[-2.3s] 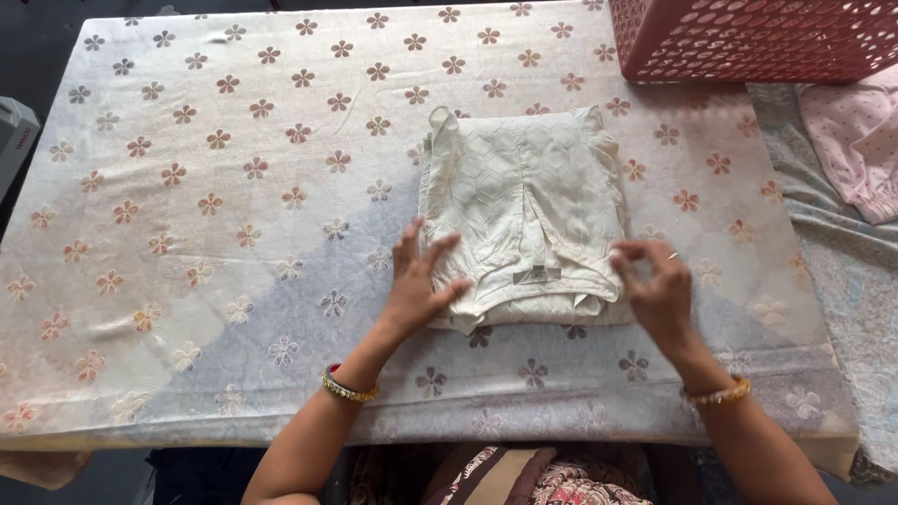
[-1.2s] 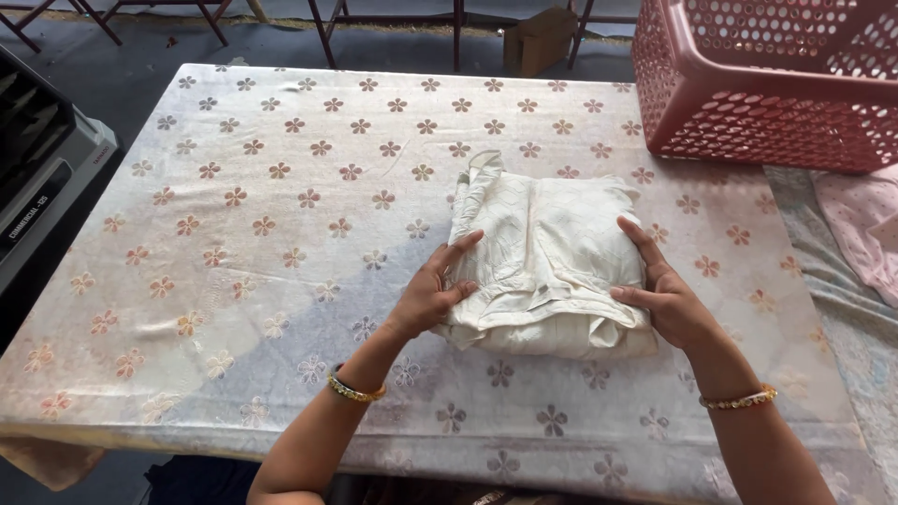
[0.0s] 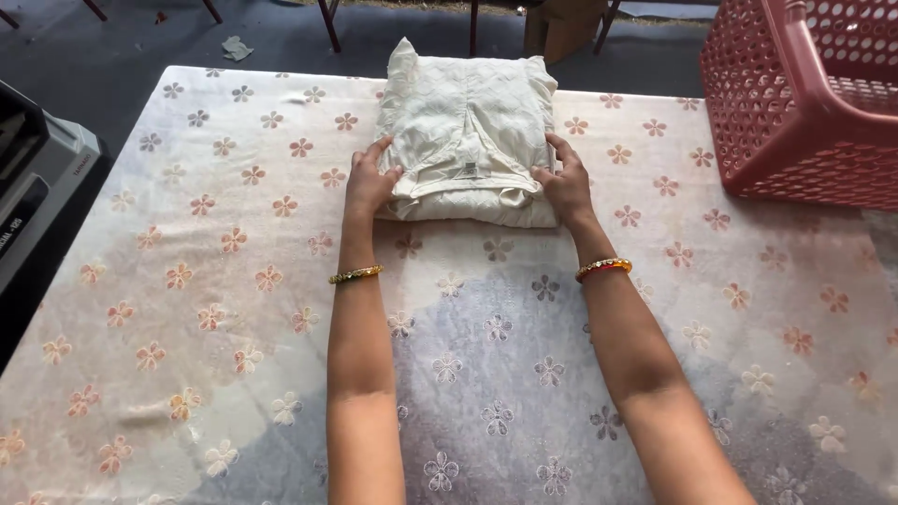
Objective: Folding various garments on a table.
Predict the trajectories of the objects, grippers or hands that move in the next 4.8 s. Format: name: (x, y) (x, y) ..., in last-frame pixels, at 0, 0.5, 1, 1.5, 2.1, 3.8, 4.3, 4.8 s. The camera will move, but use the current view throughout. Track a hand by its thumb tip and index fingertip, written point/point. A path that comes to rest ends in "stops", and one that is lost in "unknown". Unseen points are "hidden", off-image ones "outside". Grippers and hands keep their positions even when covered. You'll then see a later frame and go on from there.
navy blue camisole: hidden hidden hidden hidden hidden hidden (659, 390) (631, 325)
left hand: (400, 169)/(388, 135) (490, 179)/(476, 142) (490, 183)/(476, 147) (493, 180)/(477, 145) (461, 344)/(467, 298) unknown
right hand: (533, 169)/(546, 133) (473, 203)/(479, 163) (473, 205)/(478, 165) (484, 228)/(492, 181) (505, 321)/(501, 276) (514, 338)/(505, 295) (657, 265)/(615, 238) (693, 253)/(685, 219)

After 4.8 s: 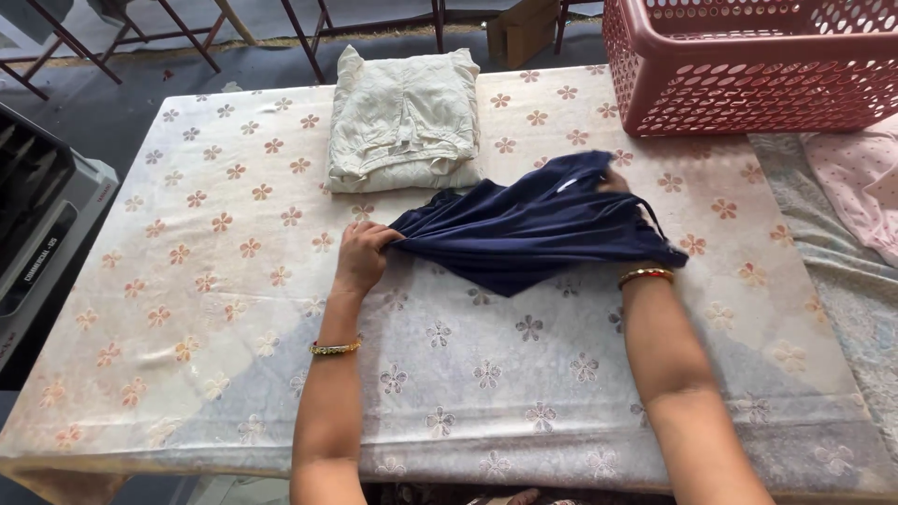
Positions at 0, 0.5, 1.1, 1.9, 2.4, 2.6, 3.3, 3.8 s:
navy blue camisole: (526, 231) (511, 240) (527, 227) (600, 204) (686, 358) (634, 330) (518, 290) (470, 280)
left hand: (387, 240)/(401, 239) (396, 251)/(396, 250) (426, 247)/(422, 232) (399, 209)/(409, 205) (594, 432)/(620, 429) (519, 264)/(538, 274) (392, 233)/(396, 185) (286, 232)/(274, 222)
right hand: (586, 176)/(581, 151) (587, 218)/(581, 208) (641, 142)/(642, 137) (888, 102)/(894, 96) outside (611, 149)/(601, 119) (574, 230)/(564, 209) (615, 239)/(601, 227)

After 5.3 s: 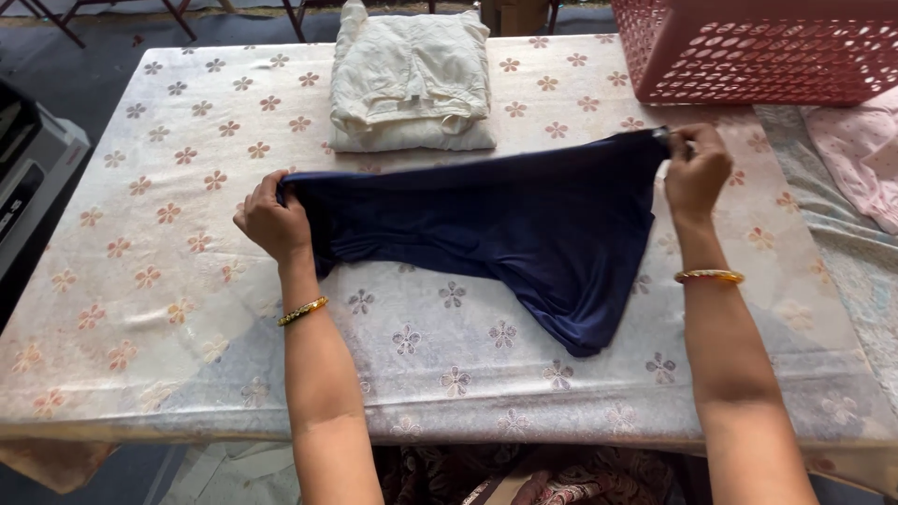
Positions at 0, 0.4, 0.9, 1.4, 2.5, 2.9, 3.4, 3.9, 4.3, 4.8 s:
navy blue camisole: (498, 217) (515, 205) (538, 196) (556, 38) (553, 254) (560, 243) (552, 250) (514, 246) stops
red plastic laundry basket: (765, 42) (765, 42) (765, 42) (765, 42) (765, 42) (765, 42) (765, 42) outside outside (60, 93)
left hand: (284, 185)/(284, 173) (271, 169)/(265, 161) (239, 147)/(260, 138) (214, 13)/(234, 7) (355, 309)/(361, 304) (457, 204)/(453, 175) (405, 177)/(414, 158) (452, 188)/(452, 171) (457, 186)/(459, 170) (463, 215)/(460, 181)
right hand: (677, 132)/(679, 135) (732, 105)/(735, 106) (745, 113)/(741, 86) outside (767, 330)/(752, 299) (666, 190)/(678, 163) (709, 138)/(719, 109) (724, 20)/(726, 11) (628, 23)/(628, 4) (196, 116)/(178, 117)

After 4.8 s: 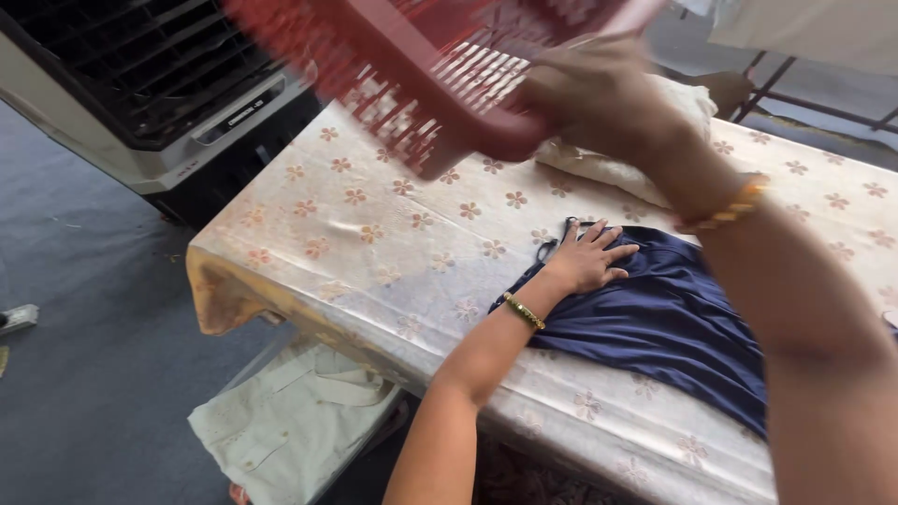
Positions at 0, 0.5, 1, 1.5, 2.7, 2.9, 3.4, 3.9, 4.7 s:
navy blue camisole: (681, 320) (681, 320) (681, 320) (724, 339) (760, 311) (753, 315) (788, 326) (756, 306) (751, 309)
red plastic laundry basket: (428, 56) (263, 131) (397, 159) stops
left hand: (626, 274)/(636, 242) (630, 271)/(640, 239) (617, 267)/(624, 240) (608, 233)/(610, 211) (577, 322)/(601, 300) (582, 312)/(595, 293) (583, 280)/(595, 276) (589, 266)/(597, 242) (556, 237)/(578, 230)
right hand: (530, 112)/(525, 108) (327, 234)/(315, 218) (445, 257)/(415, 236) (882, 325)/(890, 306) outside outside outside outside outside

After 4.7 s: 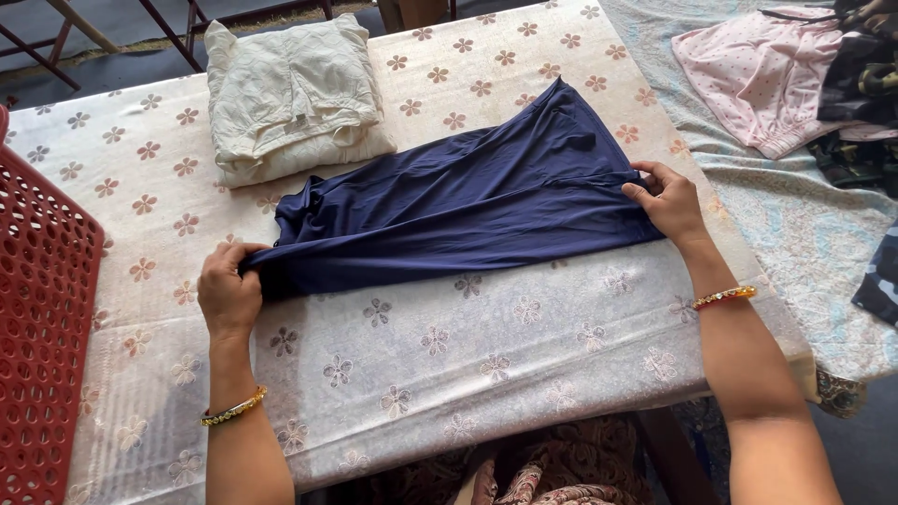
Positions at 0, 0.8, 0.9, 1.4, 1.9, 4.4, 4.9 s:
navy blue camisole: (463, 205) (458, 204) (458, 202) (458, 202) (461, 202) (498, 97) (477, 204)
left hand: (247, 269)/(264, 248) (245, 271)/(260, 253) (246, 272)/(260, 253) (247, 274)/(261, 254) (246, 272)/(258, 255) (161, 218)/(180, 197) (241, 335)/(252, 317)
right hand: (624, 191)/(629, 168) (629, 178)/(631, 172) (636, 178)/(641, 175) (624, 184)/(629, 170) (643, 170)/(652, 167) unknown

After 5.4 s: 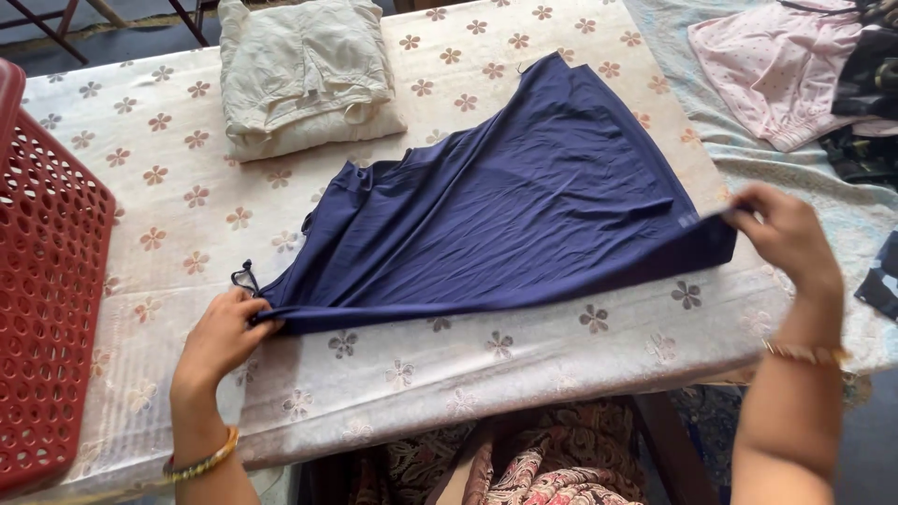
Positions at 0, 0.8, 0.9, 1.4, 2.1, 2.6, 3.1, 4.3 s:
navy blue camisole: (505, 213) (497, 215) (499, 215) (481, 215) (475, 214) (475, 210) (485, 209) (488, 229)
left hand: (275, 325)/(270, 314) (356, 183)/(356, 157) (337, 167)/(332, 155) (310, 160)/(304, 155) (285, 159)/(280, 155) (290, 158)/(282, 156) (307, 159)/(295, 156) (381, 291)/(380, 275)
right hand: (727, 218)/(731, 211) (596, 175)/(593, 158) (595, 173)/(593, 157) (576, 80)/(580, 72) (592, 71)/(598, 62) (598, 65)/(595, 49) (665, 97)/(643, 91) (644, 223)/(628, 213)

